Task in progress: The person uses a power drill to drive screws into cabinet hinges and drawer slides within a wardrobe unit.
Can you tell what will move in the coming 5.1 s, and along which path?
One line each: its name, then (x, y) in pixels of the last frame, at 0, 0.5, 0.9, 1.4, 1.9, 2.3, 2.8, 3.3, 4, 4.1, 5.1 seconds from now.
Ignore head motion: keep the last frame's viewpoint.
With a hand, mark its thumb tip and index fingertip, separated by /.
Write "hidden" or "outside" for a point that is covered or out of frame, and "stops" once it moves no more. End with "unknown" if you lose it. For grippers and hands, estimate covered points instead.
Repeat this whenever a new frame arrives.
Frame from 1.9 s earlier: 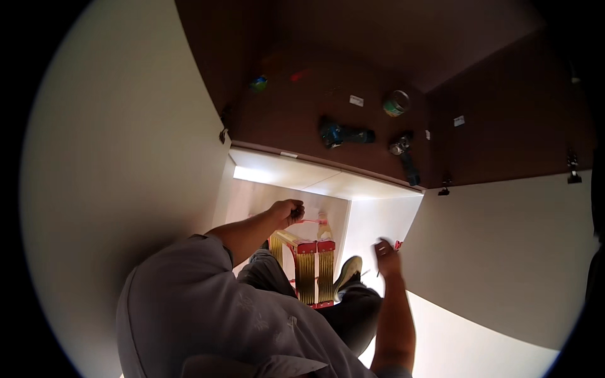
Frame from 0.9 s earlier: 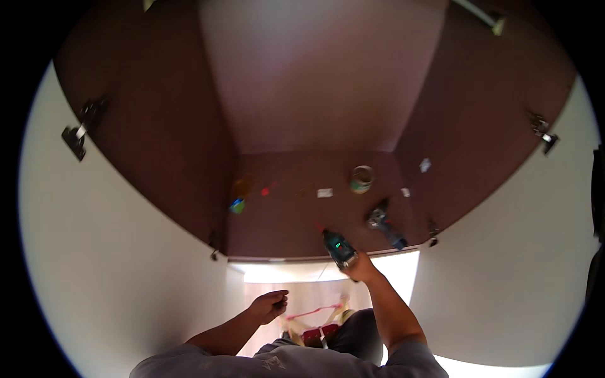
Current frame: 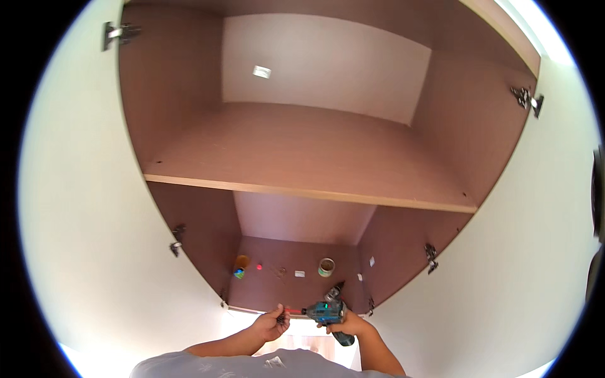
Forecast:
teal cordless drill with red bit: (328, 315) (325, 308) (292, 240) (192, 65) (186, 64) (192, 57) (198, 42) (202, 43) (319, 314) (328, 318) (522, 231)
handful of small screws: (282, 318) (273, 319) (243, 352) hidden hidden hidden hidden hidden (258, 313) (274, 313) hidden
left hand: (280, 304)/(283, 308) (268, 303)/(274, 306) (237, 342)/(242, 337) (200, 376)/(202, 369) outside/(203, 374) (203, 376)/(204, 370) (215, 368)/(218, 361) (227, 356)/(230, 350) (254, 299)/(261, 300) (273, 298)/(278, 301) (330, 194)/(318, 232)
right hand: (327, 330)/(319, 315) (322, 324)/(316, 309) (284, 268)/(267, 236) (172, 76)/(171, 65) (167, 74)/(165, 64) (172, 72)/(169, 65) (179, 64)/(181, 59) (182, 62)/(180, 50) (309, 335)/(304, 318) (318, 342)/(315, 325) (500, 235)/(511, 220)

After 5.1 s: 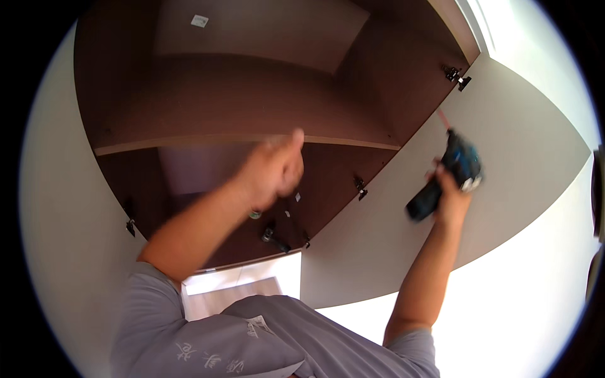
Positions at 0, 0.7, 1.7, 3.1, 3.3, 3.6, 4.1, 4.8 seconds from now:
teal cordless drill with red bit: (458, 166) (478, 78) (458, 64) (325, 273) (326, 276) (321, 277) (328, 245) (331, 205)
handful of small screws: hidden hidden hidden (263, 258) (261, 263) (261, 271) hidden hidden
left hand: (293, 130)/(283, 168) (260, 110)/(238, 120) (259, 114)/(233, 119) (264, 249)/(268, 246) (265, 251)/(270, 250) (268, 260)/(272, 260) (254, 225)/(248, 227) (252, 108)/(228, 117)
right hand: (440, 167)/(448, 156) (469, 90)/(473, 90) (465, 78)/(466, 77) (315, 290)/(314, 272) (316, 292)/(313, 273) (318, 295)/(312, 276) (311, 257)/(320, 243) (322, 210)/(338, 202)

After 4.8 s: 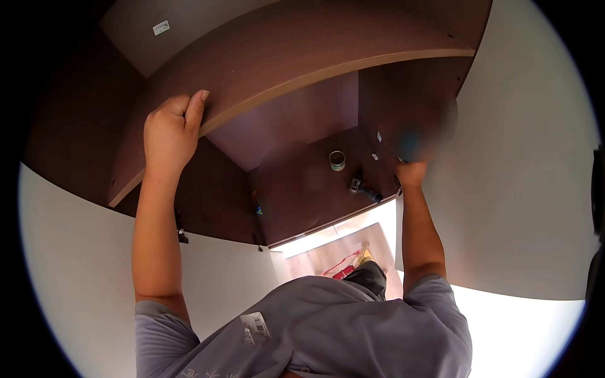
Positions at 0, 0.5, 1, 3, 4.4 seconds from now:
teal cordless drill with red bit: (409, 146) (410, 142) (409, 140) (393, 114) (414, 146)
right hand: (400, 155)/(417, 141) (402, 154)/(420, 141) (399, 152)/(420, 142) (383, 118)/(404, 118) (402, 154)/(419, 139)

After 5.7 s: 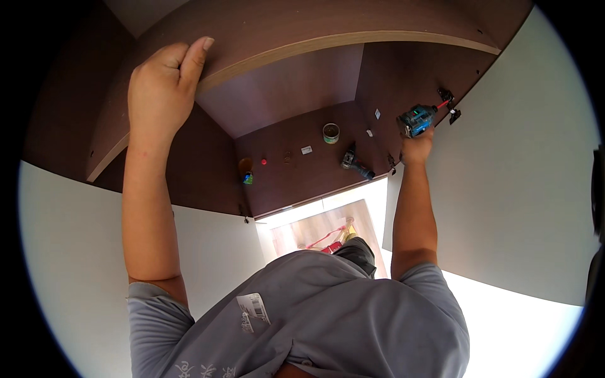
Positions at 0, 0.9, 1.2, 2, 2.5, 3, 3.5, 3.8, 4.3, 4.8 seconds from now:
teal cordless drill with red bit: (416, 122) (412, 105) (412, 105) (362, 236) (380, 221) (351, 219) (357, 241) (362, 241) (365, 243) (359, 228)
handful of small screws: hidden hidden hidden hidden hidden (319, 220) (314, 249) (325, 251) (326, 240) (326, 228)
left hand: (210, 41)/(183, 71) (211, 44)/(184, 71) (210, 44)/(183, 71) (185, 102)/(192, 126) (307, 224)/(312, 222) (315, 213)/(321, 214) (312, 240)/(317, 240) (324, 241)/(326, 241) (331, 237)/(333, 238) (324, 219)/(329, 218)
right hand: (402, 130)/(422, 122) (397, 113)/(417, 112) (398, 112)/(418, 111) (360, 253)/(362, 227) (376, 238)/(376, 223) (354, 234)/(343, 219) (361, 254)/(349, 244) (367, 253)/(354, 244) (369, 256)/(358, 244) (351, 242)/(350, 228)

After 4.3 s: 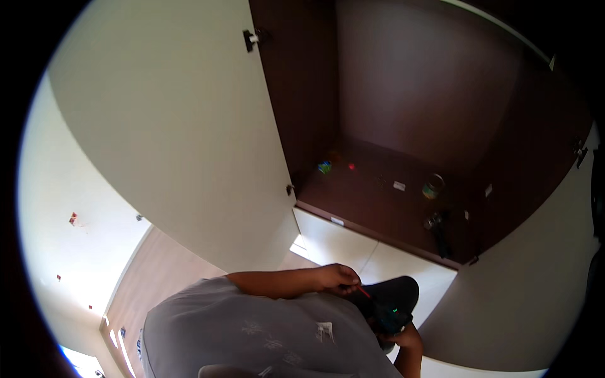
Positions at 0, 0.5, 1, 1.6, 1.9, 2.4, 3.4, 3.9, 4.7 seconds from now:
teal cordless drill with red bit: (390, 318) (400, 292) (444, 254) (449, 262) (449, 264) (449, 266) (456, 254) stops
handful of small screws: (350, 277) (363, 264) hidden hidden hidden hidden hidden hidden hidden
left hand: (358, 280)/(358, 284) (370, 251)/(375, 256) (331, 192)/(326, 199) stops
right hand: (380, 338)/(381, 314) (377, 303)/(389, 286) (430, 256)/(448, 254) (439, 261)/(455, 261) (440, 267)/(458, 264) (440, 268)/(458, 266) (445, 255)/(461, 255) (446, 265)/(462, 263) (444, 257)/(460, 257)

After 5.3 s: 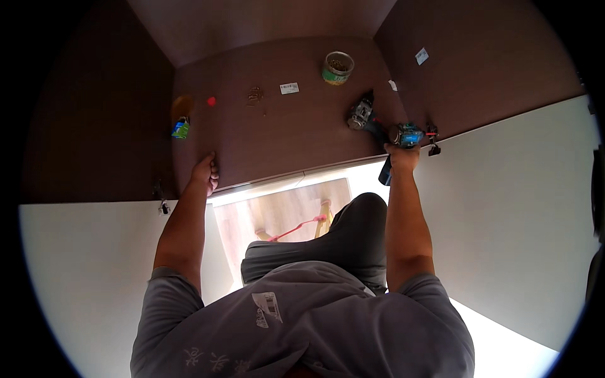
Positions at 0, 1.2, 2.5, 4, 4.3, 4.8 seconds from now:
teal cordless drill with red bit: (405, 138) (353, 268) (392, 339) (283, 356) (243, 349) (192, 348)
gold and red stepladder: (299, 228) (299, 228) (305, 239) (191, 347) (175, 323) (172, 272)
left hand: (213, 152)/(209, 164) (226, 145)/(226, 153) (294, 272)/(308, 267) (182, 365)/(187, 360) (167, 348)/(175, 344) (148, 298)/(156, 292)
right hand: (387, 145)/(406, 138) (340, 289)/(339, 264) (381, 346)/(384, 333) (283, 363)/(274, 353) (245, 357)/(233, 345) (194, 353)/(186, 340)

